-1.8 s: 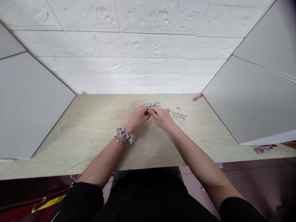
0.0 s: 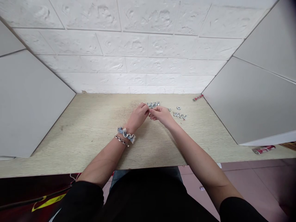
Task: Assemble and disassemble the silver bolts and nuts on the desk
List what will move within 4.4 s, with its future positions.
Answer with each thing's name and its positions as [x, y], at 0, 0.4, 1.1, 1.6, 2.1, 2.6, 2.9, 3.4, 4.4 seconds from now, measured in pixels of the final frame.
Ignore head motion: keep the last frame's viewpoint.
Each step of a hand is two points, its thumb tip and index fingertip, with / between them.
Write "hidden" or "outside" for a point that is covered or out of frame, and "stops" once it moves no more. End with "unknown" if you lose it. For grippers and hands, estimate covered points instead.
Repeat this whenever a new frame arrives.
small silver nut: hidden hidden [152, 111] [150, 111] [152, 111] [153, 111] [153, 112] [159, 105] [169, 109]
left hand: [149, 111]/[149, 113] [149, 112]/[148, 114] [149, 111]/[150, 114] [149, 113]/[149, 114] [153, 113]/[150, 115] [150, 113]/[149, 114] [151, 113]/[150, 115] [152, 114]/[150, 116] [151, 118]/[151, 120]
right hand: [148, 110]/[151, 113] [153, 113]/[150, 115] [150, 106]/[153, 116] [150, 112]/[150, 111] [156, 114]/[151, 116] [155, 110]/[154, 119] [151, 108]/[152, 117] [159, 107]/[158, 104] [171, 109]/[169, 109]

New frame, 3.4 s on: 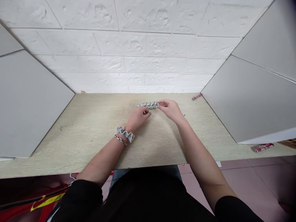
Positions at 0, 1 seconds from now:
small silver nut: [158, 105] [168, 108]
right hand: [158, 107]/[157, 103] [170, 109]/[168, 109]

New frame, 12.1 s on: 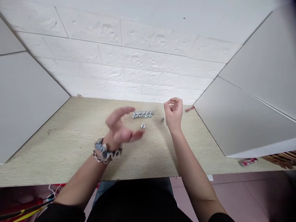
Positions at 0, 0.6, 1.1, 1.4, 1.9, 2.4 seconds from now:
flat silver washer: [143, 126] [143, 126] [143, 124] [144, 121] [143, 122] [174, 113]
left hand: [144, 124]/[137, 115] [138, 113]/[140, 114] [142, 122]/[145, 118] [145, 124]/[146, 123] [144, 123]/[145, 115] [143, 125]/[144, 126]
right hand: [168, 102]/[173, 99] [143, 125]/[142, 124] [145, 121]/[143, 123] [144, 120]/[143, 121] [142, 123]/[142, 121] [175, 113]/[174, 110]

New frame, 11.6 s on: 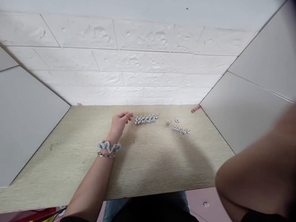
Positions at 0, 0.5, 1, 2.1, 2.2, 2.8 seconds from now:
silver bolt with nut and washer: [154, 120] [154, 120] [154, 120] [154, 121] [154, 121] [147, 122]
left hand: [133, 113]/[133, 116] [133, 115]/[134, 119] [135, 117]/[135, 120] [140, 119]/[141, 123] [142, 120]/[144, 121] [149, 127]/[150, 121]

